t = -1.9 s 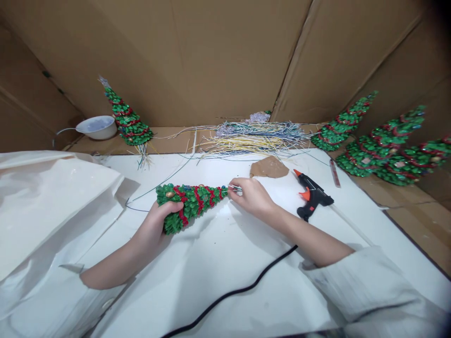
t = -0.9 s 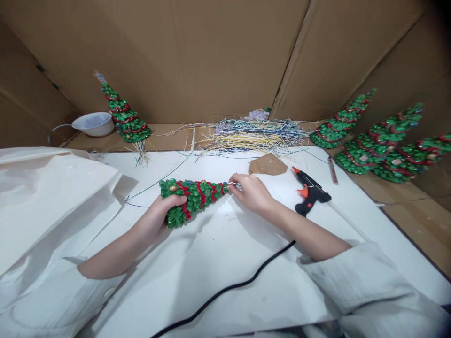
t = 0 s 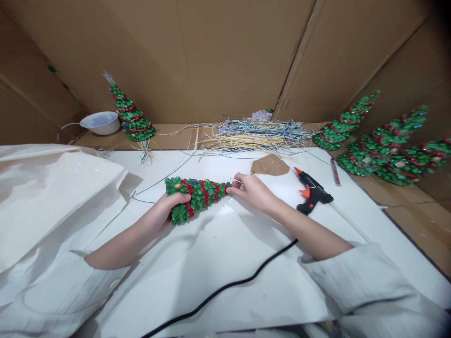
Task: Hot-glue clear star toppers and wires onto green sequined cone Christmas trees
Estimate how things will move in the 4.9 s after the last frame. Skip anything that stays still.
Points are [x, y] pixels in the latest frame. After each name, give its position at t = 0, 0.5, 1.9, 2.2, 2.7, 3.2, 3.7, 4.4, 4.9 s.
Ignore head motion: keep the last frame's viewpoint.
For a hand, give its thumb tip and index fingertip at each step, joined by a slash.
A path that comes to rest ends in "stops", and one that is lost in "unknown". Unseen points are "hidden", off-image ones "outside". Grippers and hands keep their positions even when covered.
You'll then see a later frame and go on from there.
green cone Christmas tree with red trim: [193, 196] [195, 196] [194, 197] [195, 197] [195, 197] [195, 197] [194, 197] [194, 197] [200, 184]
thin wires with clear topper: [237, 185] [241, 183] [238, 186] [241, 185] [242, 188] [242, 186] [241, 186] [243, 184] [238, 168]
left hand: [194, 196]/[199, 188] [194, 196]/[197, 191] [193, 197]/[199, 191] [193, 197]/[197, 194] [192, 197]/[196, 194] [192, 198]/[197, 191] [192, 197]/[198, 189] [191, 197]/[197, 189] [200, 181]/[205, 178]
right hand: [230, 189]/[235, 191] [239, 187]/[237, 191] [231, 188]/[237, 191] [240, 187]/[239, 191] [237, 191]/[240, 190] [241, 188]/[240, 194] [236, 189]/[239, 191] [241, 188]/[239, 193] [237, 173]/[234, 175]

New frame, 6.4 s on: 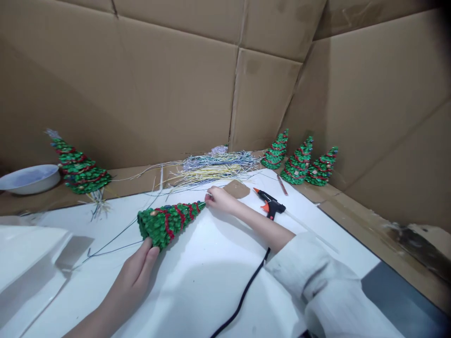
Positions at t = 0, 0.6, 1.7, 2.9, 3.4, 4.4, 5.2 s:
left hand: [159, 247]/[157, 256] [165, 253]/[167, 260] [159, 250]/[161, 239] [158, 250]/[167, 238] [156, 253]/[162, 236] [152, 254]/[158, 236] [149, 254]/[154, 236]

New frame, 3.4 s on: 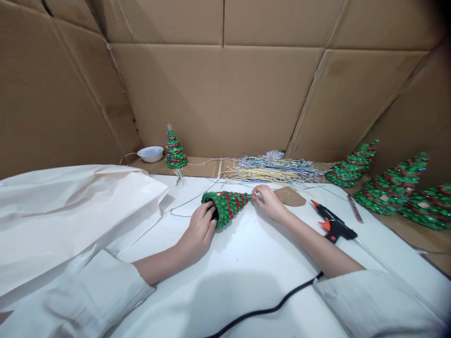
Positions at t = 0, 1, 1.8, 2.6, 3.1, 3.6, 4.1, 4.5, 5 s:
left hand: [215, 220]/[219, 210] [212, 219]/[216, 208] [210, 219]/[215, 207] [208, 213]/[215, 211] [206, 210]/[213, 210] [206, 211]/[212, 213] [204, 213]/[210, 212] [202, 214]/[209, 212] [198, 216]/[208, 209]
right hand: [254, 196]/[253, 197] [257, 197]/[255, 199] [257, 200]/[255, 200] [258, 201]/[257, 204] [260, 202]/[257, 203] [260, 202]/[257, 204] [260, 203]/[259, 205] [259, 204]/[257, 206] [263, 206]/[260, 207]

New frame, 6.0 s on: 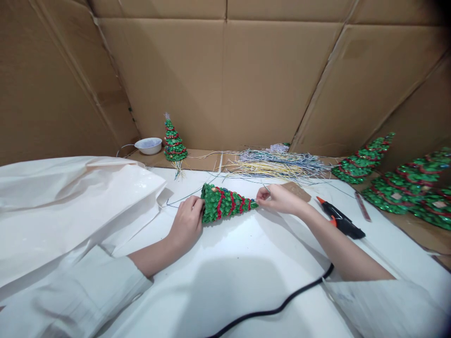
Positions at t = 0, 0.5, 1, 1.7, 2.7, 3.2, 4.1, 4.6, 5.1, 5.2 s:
right hand: [259, 202]/[259, 205] [262, 206]/[260, 204] [257, 200]/[258, 203] [254, 198]/[257, 200] [257, 196]/[258, 201] [262, 196]/[264, 197] [261, 200]/[259, 197] [260, 203]/[261, 198] [264, 205]/[263, 206] [263, 204]/[262, 205]

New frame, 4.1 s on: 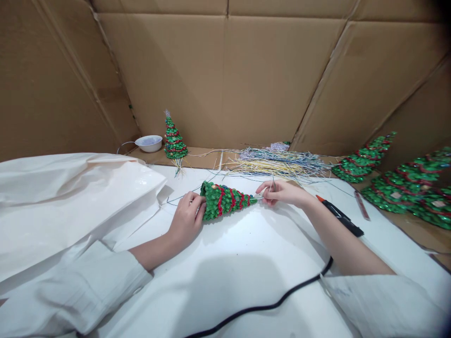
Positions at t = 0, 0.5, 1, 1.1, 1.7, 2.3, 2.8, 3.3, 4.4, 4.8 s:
thin wires with clear topper: [267, 191] [268, 192] [267, 193] [267, 193] [263, 192] [259, 196] [253, 195] [259, 193] [261, 200] [259, 206]
left hand: [202, 204]/[206, 207] [202, 204]/[206, 207] [202, 202]/[206, 204] [201, 201]/[205, 202] [198, 199]/[203, 200] [195, 197]/[199, 200] [195, 194]/[197, 201] [195, 190]/[195, 195] [193, 190]/[195, 193] [193, 196]/[207, 201]
right hand: [261, 198]/[258, 195] [260, 200]/[260, 196] [263, 203]/[263, 203] [262, 202]/[262, 203] [256, 198]/[258, 200] [254, 200]/[256, 205] [251, 199]/[252, 204] [255, 197]/[253, 200] [259, 191]/[261, 196] [269, 205]/[265, 210]

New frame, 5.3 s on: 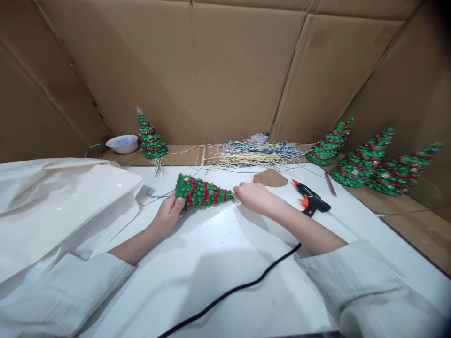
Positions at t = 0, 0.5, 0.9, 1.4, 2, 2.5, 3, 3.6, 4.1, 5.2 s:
left hand: [183, 197]/[186, 206] [184, 197]/[187, 201] [185, 197]/[188, 202] [186, 197]/[190, 199] [185, 196]/[190, 193] [185, 197]/[190, 191] [186, 197]/[191, 192] stops

